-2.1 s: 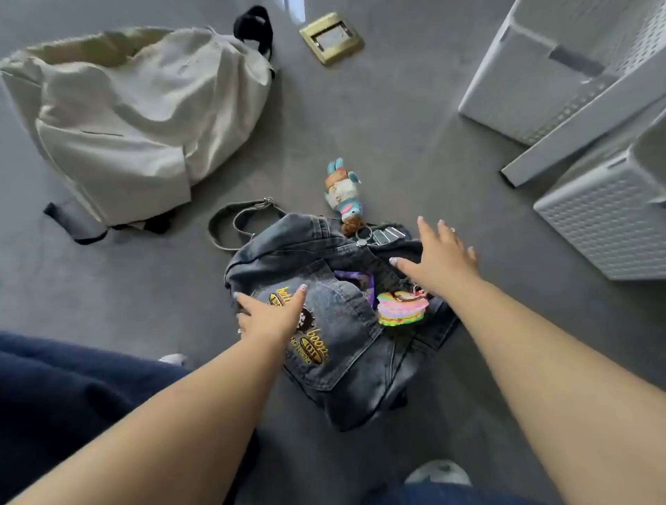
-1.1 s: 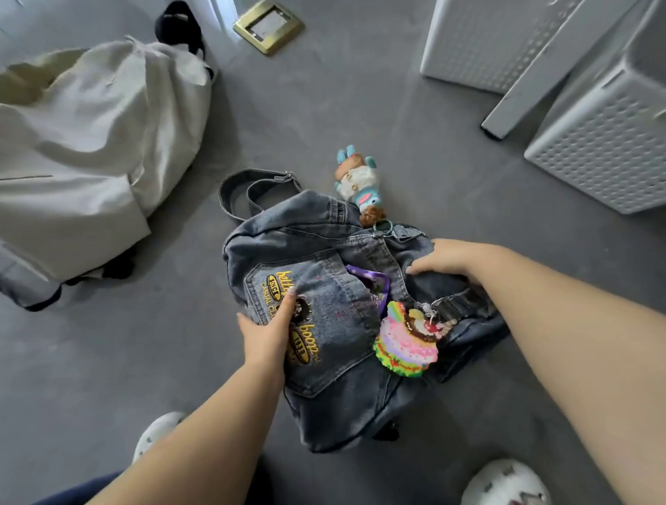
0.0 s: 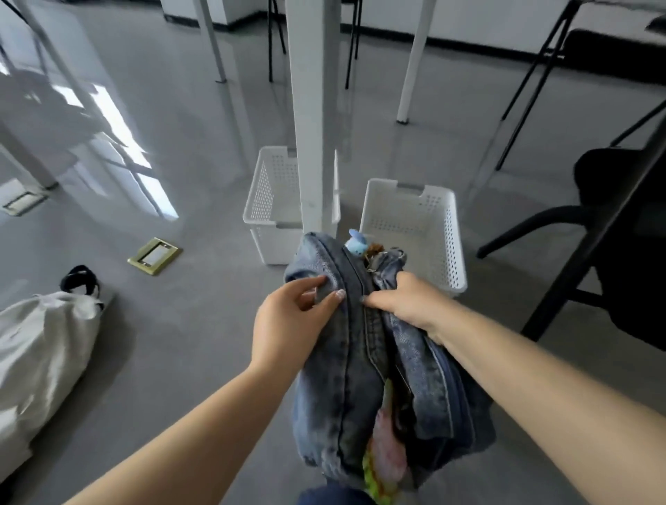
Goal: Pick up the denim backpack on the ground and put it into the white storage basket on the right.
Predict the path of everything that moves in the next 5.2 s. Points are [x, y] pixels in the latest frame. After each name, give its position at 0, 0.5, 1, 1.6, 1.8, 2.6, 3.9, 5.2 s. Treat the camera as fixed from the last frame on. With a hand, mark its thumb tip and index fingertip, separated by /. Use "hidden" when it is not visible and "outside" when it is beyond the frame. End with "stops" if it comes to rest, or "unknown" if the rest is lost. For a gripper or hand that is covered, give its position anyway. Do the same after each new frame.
denim backpack with charms: [380, 364] [369, 292] [416, 177] [437, 222] [437, 256] [428, 260] [395, 242] [397, 238]
left hand: [344, 290]/[329, 275] [359, 229]/[347, 201] [416, 99]/[408, 81] [413, 202]/[410, 183] [403, 266]/[391, 243] [387, 279]/[388, 283] [373, 203]/[376, 207] [378, 200]/[385, 213]
right hand: [359, 295]/[372, 293] [370, 234]/[380, 235] [435, 122]/[442, 119] [448, 175]/[450, 167] [448, 206]/[448, 195] [445, 213]/[453, 213] [427, 245]/[426, 250] [391, 220]/[392, 229]

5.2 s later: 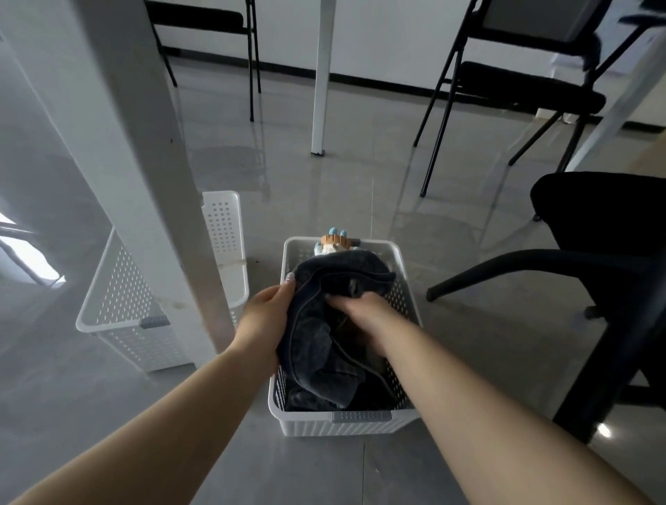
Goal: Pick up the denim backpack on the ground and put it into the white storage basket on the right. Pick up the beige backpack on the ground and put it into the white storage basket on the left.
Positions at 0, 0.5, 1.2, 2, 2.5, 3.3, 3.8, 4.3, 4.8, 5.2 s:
denim backpack with charms: [335, 328] [355, 318] [393, 311] [398, 318] [400, 318] [381, 306] stops
white perforated storage basket: [349, 344] [349, 344] [349, 344] [349, 344] [349, 344] [339, 325] [322, 308] [320, 303] [348, 278] [348, 278]
left hand: [296, 275]/[310, 292] [348, 292]/[352, 282] [371, 351]/[364, 325] [373, 373]/[371, 358] [387, 424]/[378, 351] [375, 395]/[365, 371] [328, 363]/[323, 354] [320, 364]/[317, 336] [66, 440]/[64, 418] outside
right hand: [321, 297]/[325, 305] [388, 238]/[375, 240] [438, 257]/[447, 266] [468, 263]/[451, 283] [449, 291]/[441, 297] [433, 377]/[432, 389] [371, 381]/[364, 388] [341, 391]/[338, 391] [118, 408]/[112, 406] outside

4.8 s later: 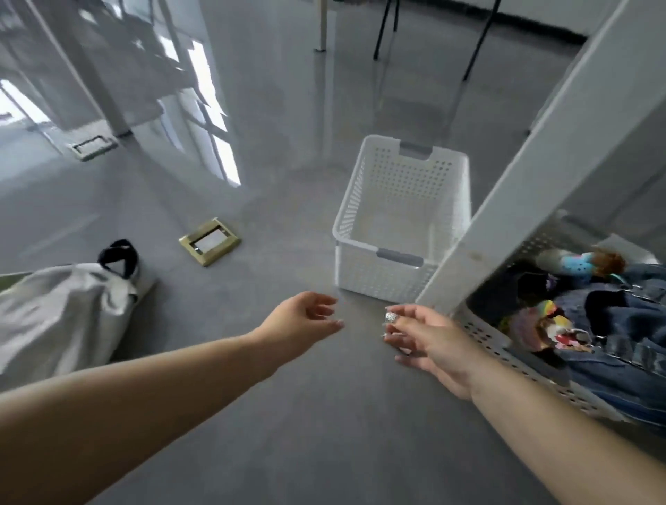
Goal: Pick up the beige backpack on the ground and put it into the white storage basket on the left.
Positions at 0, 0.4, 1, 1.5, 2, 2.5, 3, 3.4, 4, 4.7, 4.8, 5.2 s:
beige backpack: [60, 318] [60, 318] [60, 318] [0, 363] outside [29, 303] [134, 179] [153, 117] [246, 131] [368, 13] [399, 15] [428, 78]
left hand: [345, 321]/[339, 302] [104, 321]/[105, 309] [29, 259]/[39, 254] outside outside [3, 265]/outside [140, 136]/[137, 141] [172, 78]/[179, 82] [220, 130]/[229, 143] [312, 10]/[333, 37] [340, 18]/[356, 53] [364, 131]/[373, 131]
right hand: [388, 317]/[384, 313] [160, 288]/[158, 289] [61, 267]/[88, 270] [84, 284]/[116, 271] [86, 297]/[132, 274] [50, 244]/[82, 256] [97, 151]/[132, 155] [156, 96]/[164, 94] [275, 106]/[272, 95] outside outside [493, 4]/[498, 8]

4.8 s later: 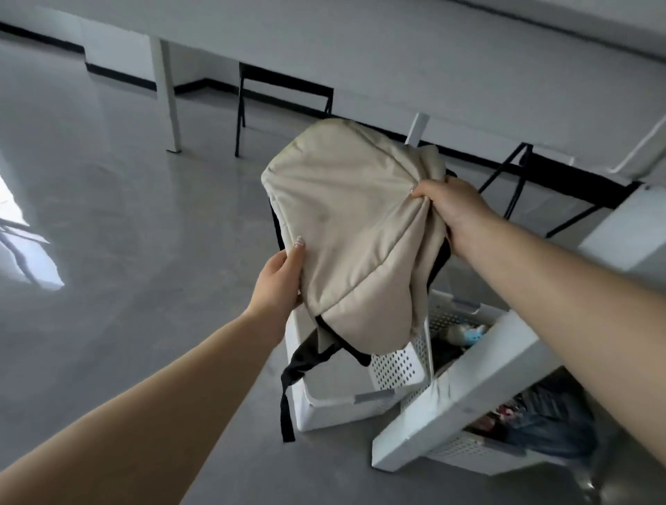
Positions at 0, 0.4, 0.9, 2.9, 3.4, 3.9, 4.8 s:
beige backpack: [354, 234] [374, 261] [353, 312] [351, 323] [311, 316] [307, 329] [269, 334]
white perforated storage basket: [354, 370] [354, 370] [354, 370] [315, 346] [273, 355] [287, 363] [287, 363]
left hand: [301, 238]/[316, 259] [332, 314]/[331, 304] [339, 402]/[343, 368] [288, 349]/[298, 334] [229, 352]/[242, 326] [228, 351]/[249, 321] [230, 336]/[233, 337]
right hand: [412, 192]/[412, 188] [411, 215]/[408, 209] [377, 281]/[373, 255] [393, 286]/[409, 268] [380, 261]/[372, 245] [356, 293]/[357, 285] [303, 336]/[296, 306]

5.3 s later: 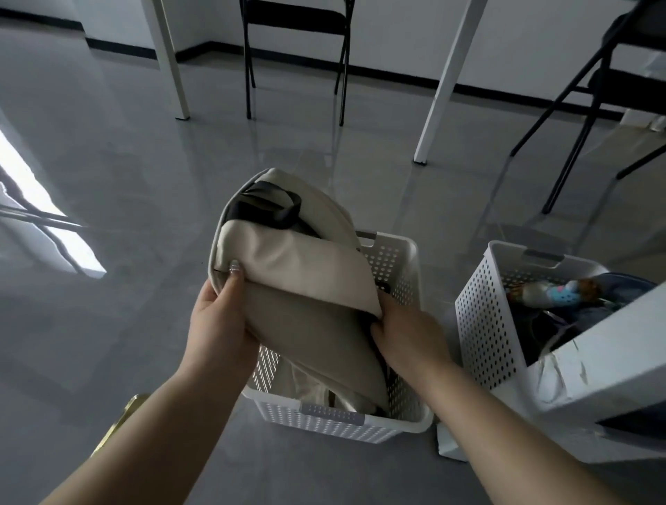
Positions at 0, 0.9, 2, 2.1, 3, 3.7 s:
beige backpack: [302, 286] [303, 288] [390, 262] [395, 256] [471, 273] [468, 255]
white perforated storage basket: [343, 344] [343, 344] [335, 335] [344, 324] [403, 306] [418, 302]
left hand: [240, 262]/[255, 254] [234, 259]/[247, 255] [451, 321]/[434, 246] [445, 326]/[443, 248] [382, 309]/[380, 291] [388, 356]/[388, 347]
right hand: [375, 313]/[371, 289] [377, 289]/[381, 273] [368, 504]/[369, 452] [391, 484]/[392, 452] [447, 301]/[436, 283] [422, 398]/[414, 361]

